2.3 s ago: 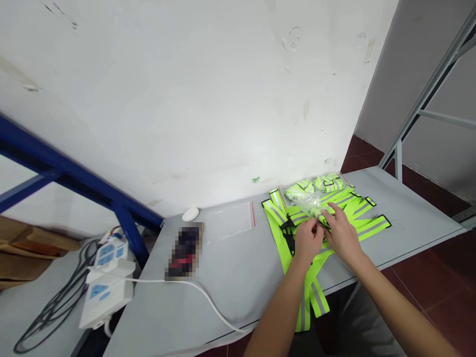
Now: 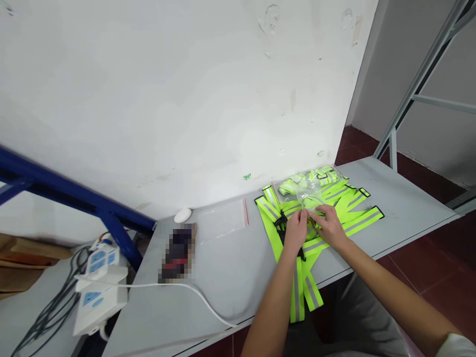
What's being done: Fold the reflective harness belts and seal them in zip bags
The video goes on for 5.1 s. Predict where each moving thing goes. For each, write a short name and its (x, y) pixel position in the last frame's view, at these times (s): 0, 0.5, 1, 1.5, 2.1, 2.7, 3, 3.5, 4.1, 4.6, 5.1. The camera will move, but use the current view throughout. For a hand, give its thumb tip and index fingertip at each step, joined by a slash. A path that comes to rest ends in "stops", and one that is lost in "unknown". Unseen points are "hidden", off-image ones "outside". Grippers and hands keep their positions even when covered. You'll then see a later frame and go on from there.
clear zip bag with folded reflective belt: (310, 200) (309, 199) (311, 202) (305, 205) (305, 204) (305, 205) (306, 203) (308, 203) (310, 205) (310, 207) (301, 221)
left hand: (304, 209)/(305, 222) (309, 213)/(306, 222) (308, 216)/(310, 222) (305, 217)/(306, 222) (304, 219)/(305, 226) (305, 220)/(302, 220) (303, 218)/(306, 210) (306, 208)/(305, 212) (302, 212)/(305, 213) (298, 214)/(300, 208) (283, 208)/(282, 201)
right hand: (318, 219)/(307, 213) (315, 219)/(307, 208) (315, 218)/(311, 211) (310, 223)/(304, 205) (311, 214)/(308, 212) (308, 207)/(313, 211) (308, 214)/(310, 216) (312, 223)/(311, 226) (316, 226)/(314, 227) (326, 214)/(321, 208) (309, 195)/(304, 199)

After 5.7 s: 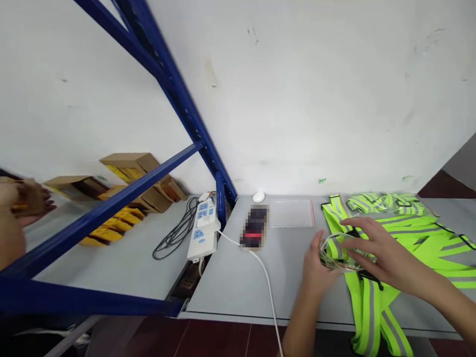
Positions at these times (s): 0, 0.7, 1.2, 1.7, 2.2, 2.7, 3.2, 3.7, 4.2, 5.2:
clear zip bag with folded reflective belt: (337, 253) (332, 252) (330, 247) (345, 251) (334, 265) (334, 258) (338, 250) (337, 245) (336, 249) (341, 251)
left hand: (349, 266)/(321, 231) (346, 260)/(336, 242) (340, 250)/(326, 238) (355, 259)/(339, 241) (339, 272)/(332, 261) (337, 269)/(336, 260) (337, 249)/(331, 248) (324, 243)/(317, 238) (316, 231)/(314, 235) (322, 234)/(321, 236)
right hand: (352, 253)/(341, 247) (334, 267)/(328, 244) (349, 245)/(345, 225) (345, 266)/(334, 242) (338, 275)/(328, 252) (330, 272)/(320, 255) (348, 237)/(344, 236) (352, 224)/(349, 228) (350, 227)/(349, 230) (348, 236)/(346, 236)

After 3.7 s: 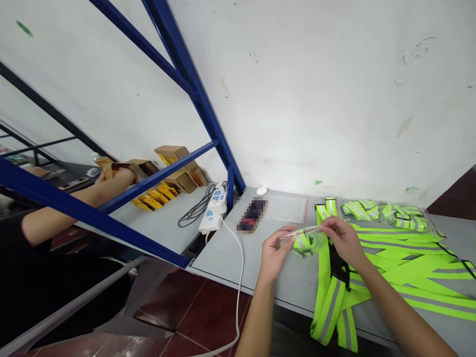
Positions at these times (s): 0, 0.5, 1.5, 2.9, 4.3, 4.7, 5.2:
clear zip bag with folded reflective belt: (305, 242) (304, 245) (306, 247) (305, 253) (323, 243) (318, 247) (286, 240)
left hand: (293, 237)/(291, 233) (289, 226)/(289, 230) (294, 230)/(295, 232) (298, 236)/(300, 238) (313, 230)/(313, 230) (310, 231)/(311, 234) (275, 225)/(280, 230)
right hand: (322, 226)/(321, 229) (321, 228)/(321, 231) (312, 235)/(314, 236) (305, 239)/(308, 242) (319, 231)/(322, 238) (314, 236)/(316, 240) (301, 231)/(303, 238)

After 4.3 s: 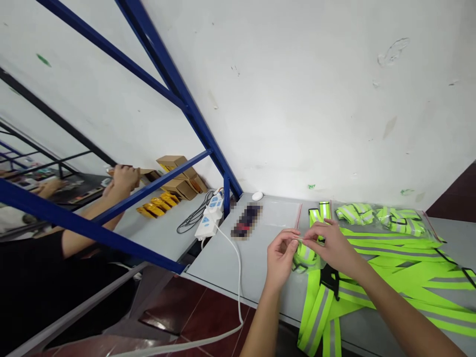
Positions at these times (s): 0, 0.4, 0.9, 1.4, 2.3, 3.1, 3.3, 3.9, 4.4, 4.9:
clear zip bag with folded reflective belt: (306, 253) (303, 256) (275, 251) (349, 251) (396, 209) (389, 214) stops
neon reflective harness belt with black buckle: (353, 290) (353, 290) (353, 290) (353, 290) (353, 290) (353, 290) (342, 282) (342, 266) stops
left hand: (296, 238)/(298, 238) (292, 240)/(295, 243) (256, 234)/(262, 239) (330, 216)/(333, 222) (398, 216)/(404, 202) (288, 217)/(291, 228) (325, 233)/(315, 243) (327, 234)/(321, 246) (329, 238)/(322, 246) (331, 239)/(318, 246)
right hand: (302, 240)/(306, 246) (296, 245)/(300, 249) (282, 240)/(285, 247) (367, 255)/(375, 266) unknown

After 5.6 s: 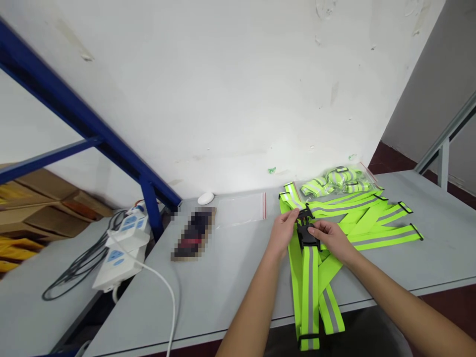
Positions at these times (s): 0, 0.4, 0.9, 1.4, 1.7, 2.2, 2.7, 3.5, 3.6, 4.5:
neon reflective harness belt with black buckle: (318, 239) (317, 234) (308, 242) (313, 243) (313, 241) (308, 227) (306, 227) (302, 228) (301, 229) (307, 230)
left hand: (300, 207)/(305, 215) (305, 213)/(307, 223) (295, 208)/(291, 222) (292, 210)/(298, 215) (296, 214)/(291, 214) (295, 210)/(287, 205) (287, 214)/(282, 205) stops

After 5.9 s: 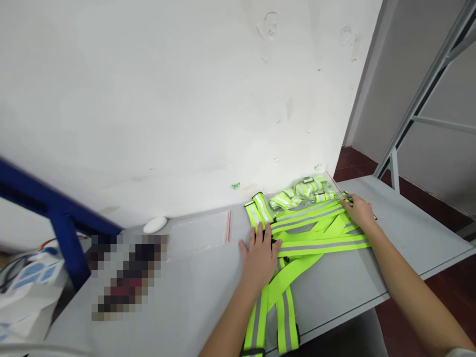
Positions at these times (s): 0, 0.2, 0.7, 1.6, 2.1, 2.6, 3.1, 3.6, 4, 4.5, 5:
neon reflective harness belt with black buckle: (292, 247) (288, 246) (281, 258) (280, 250) (280, 256) (283, 259) (283, 260) (279, 273) (288, 280) (287, 280) (283, 273)
left hand: (277, 238)/(269, 223) (259, 230)/(258, 220) (244, 233)/(248, 235) (253, 215)/(249, 215) (243, 208)/(240, 210) (240, 213)/(241, 208) (235, 210)/(240, 206) (238, 207)/(246, 205) (277, 287)/(293, 265) (284, 288)/(294, 268) (278, 286)/(284, 286)
right hand: (343, 198)/(346, 196) (341, 201)/(342, 195) (271, 347)/(240, 352) (247, 284)/(241, 295) (262, 309)/(261, 307) (296, 288)/(296, 272) (330, 292)/(319, 297) (274, 289)/(280, 288) (290, 285)/(292, 280) (293, 306)/(288, 314) (265, 250)/(270, 260)

